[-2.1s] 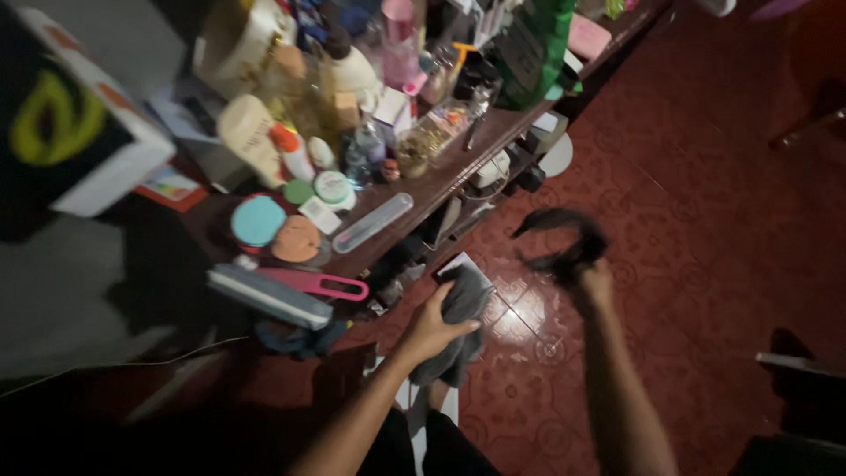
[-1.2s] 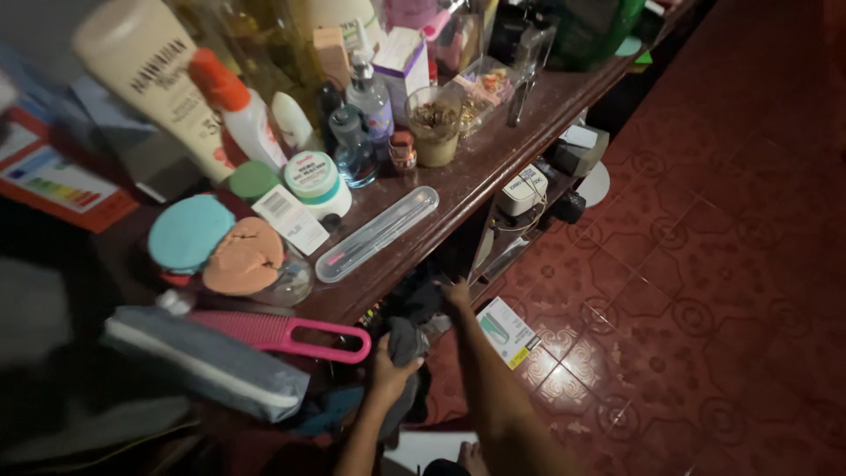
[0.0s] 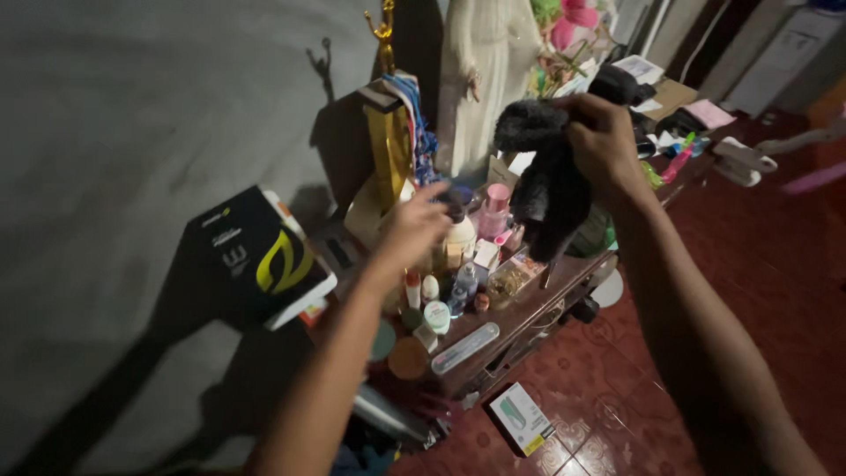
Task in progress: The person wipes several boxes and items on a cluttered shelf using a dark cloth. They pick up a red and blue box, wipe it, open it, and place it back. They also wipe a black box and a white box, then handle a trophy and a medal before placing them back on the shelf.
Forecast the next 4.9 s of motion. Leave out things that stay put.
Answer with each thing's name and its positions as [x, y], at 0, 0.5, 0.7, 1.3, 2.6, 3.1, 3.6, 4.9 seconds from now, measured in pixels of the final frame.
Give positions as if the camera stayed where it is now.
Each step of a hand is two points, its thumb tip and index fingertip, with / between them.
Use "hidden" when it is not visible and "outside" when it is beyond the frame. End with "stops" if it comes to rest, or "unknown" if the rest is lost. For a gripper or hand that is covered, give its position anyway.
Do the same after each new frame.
dark gray cloth: [549, 172] [509, 190] [509, 196] [505, 204] [495, 213] [488, 204] [487, 168] [434, 222]
bunch of medals with red, white and blue ribbons: [419, 139] [398, 117] [404, 107] [395, 101] [374, 118] [384, 105] [391, 114] [321, 73]
left hand: [445, 222]/[446, 187] [414, 118]/[392, 121] [423, 111]/[398, 120] [410, 97]/[399, 105] [339, 0]/[338, 10] outside/[385, 3] [407, 4]/[408, 9] outside
right hand: [570, 132]/[548, 106] [487, 115]/[495, 132] [484, 127]/[492, 137] [475, 141]/[484, 143] [465, 155]/[469, 158] [464, 161]/[480, 149] [507, 126]/[511, 106] [425, 175]/[428, 132]

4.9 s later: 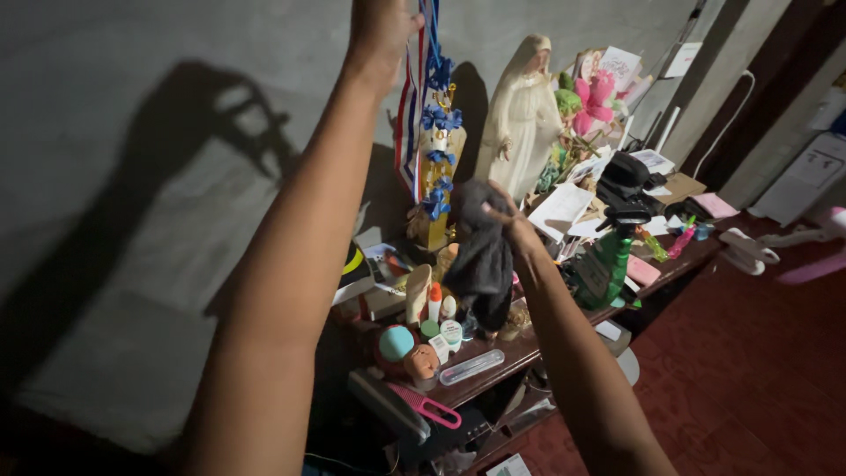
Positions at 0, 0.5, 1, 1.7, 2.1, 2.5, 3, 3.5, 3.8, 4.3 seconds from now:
dark gray cloth: [482, 251] [484, 250] [560, 298] [599, 360] [599, 411] [631, 349] [625, 353] [613, 395] [614, 415] [621, 397]
bunch of medals with red, white and blue ribbons: [427, 126] [382, 200] [470, 363] [556, 373] [582, 376] [568, 385] [571, 405] [603, 405] [606, 385] [585, 441]
left hand: outside outside/[364, 16] [551, 206]/[551, 229] [618, 339]/[604, 339] [604, 304]/[607, 312] [603, 306]/[614, 308] [610, 292]/[617, 297] [638, 295]/[645, 302] [652, 304]/[656, 315] [643, 341]/[634, 356]
right hand: [481, 212]/[488, 181] [462, 227]/[443, 165] [589, 243]/[568, 237] [628, 308]/[613, 302] [589, 355]/[585, 364] [664, 310]/[641, 309] [610, 344]/[621, 328] [608, 394]/[614, 360] [638, 399]/[632, 387] [618, 383]/[614, 360]

